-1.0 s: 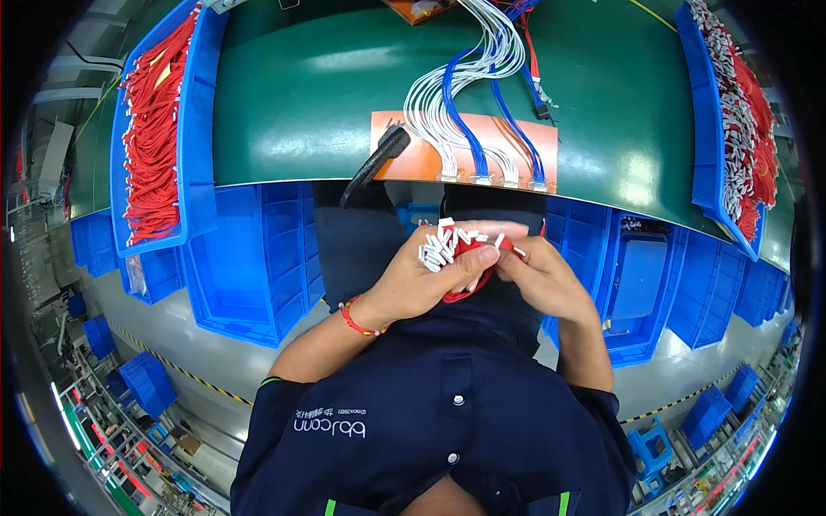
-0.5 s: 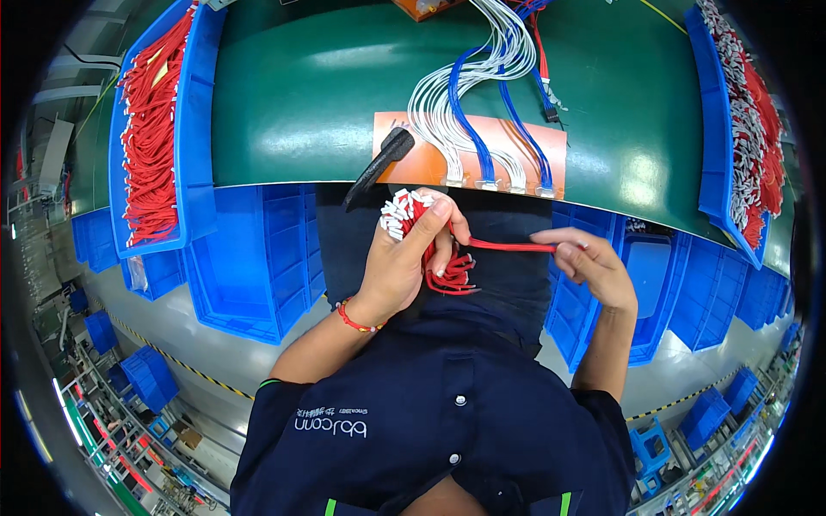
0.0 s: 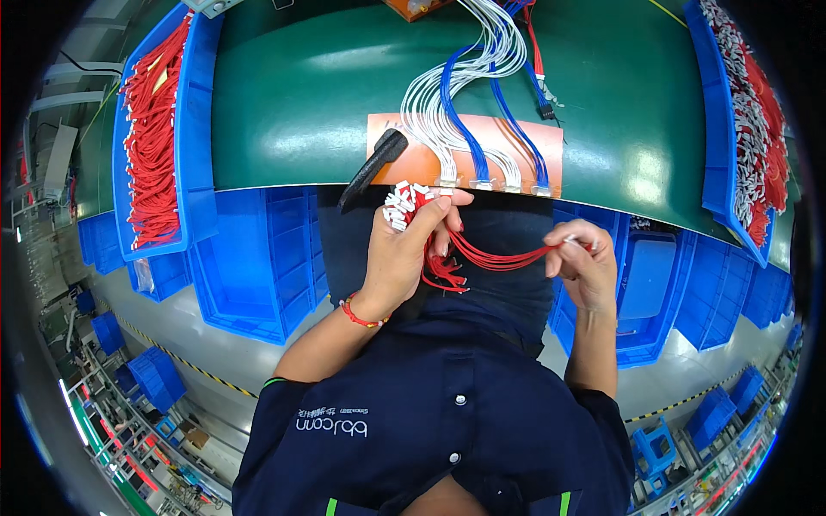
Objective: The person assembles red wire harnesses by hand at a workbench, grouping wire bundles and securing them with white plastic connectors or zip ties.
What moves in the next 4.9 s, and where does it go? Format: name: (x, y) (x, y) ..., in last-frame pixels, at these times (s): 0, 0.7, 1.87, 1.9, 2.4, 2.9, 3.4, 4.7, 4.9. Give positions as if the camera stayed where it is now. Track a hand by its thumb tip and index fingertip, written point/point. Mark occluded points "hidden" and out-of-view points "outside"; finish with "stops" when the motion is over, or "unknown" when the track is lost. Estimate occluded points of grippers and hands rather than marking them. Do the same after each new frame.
left hand: (442, 197)/(466, 198) (441, 190)/(464, 202) (443, 190)/(468, 199) (445, 187)/(470, 196) (461, 206)/(485, 228) (434, 198)/(472, 207) (439, 196)/(462, 219) (440, 190)/(466, 207) (439, 188)/(467, 199)
right hand: (565, 246)/(550, 237) (540, 208)/(527, 210) (552, 211)/(533, 205) (551, 211)/(531, 205) (541, 214)/(519, 217) (547, 202)/(518, 207) (547, 202)/(518, 210) (570, 221)/(541, 209) (575, 216)/(544, 213)

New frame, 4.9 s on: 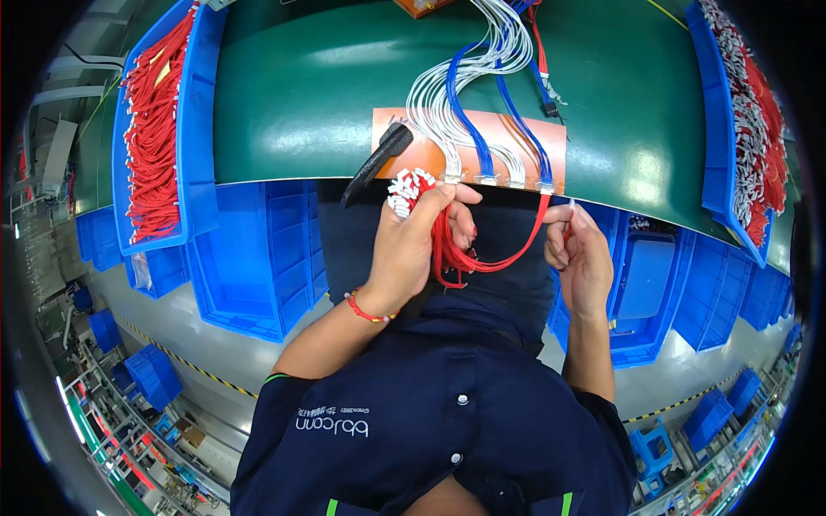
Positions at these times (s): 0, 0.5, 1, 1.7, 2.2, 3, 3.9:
bundle of red wires with white connectors: (429, 219) (432, 224) (450, 244) (430, 235) (427, 229) (426, 223) (431, 217)
single red wire harness: (499, 264) (501, 265) (501, 274) (520, 263) (487, 262) (495, 257) (503, 261)
left hand: (443, 184)/(470, 195) (447, 183)/(476, 199) (490, 228)/(507, 214) (448, 200)/(468, 216) (447, 192)/(467, 198) (457, 196)/(467, 189) (457, 186)/(477, 189)
right hand: (577, 214)/(546, 211) (549, 198)/(521, 198) (533, 228)/(508, 232) (596, 247)/(584, 235) (526, 235)/(513, 224) (547, 198)/(533, 207) (558, 190)/(534, 192)

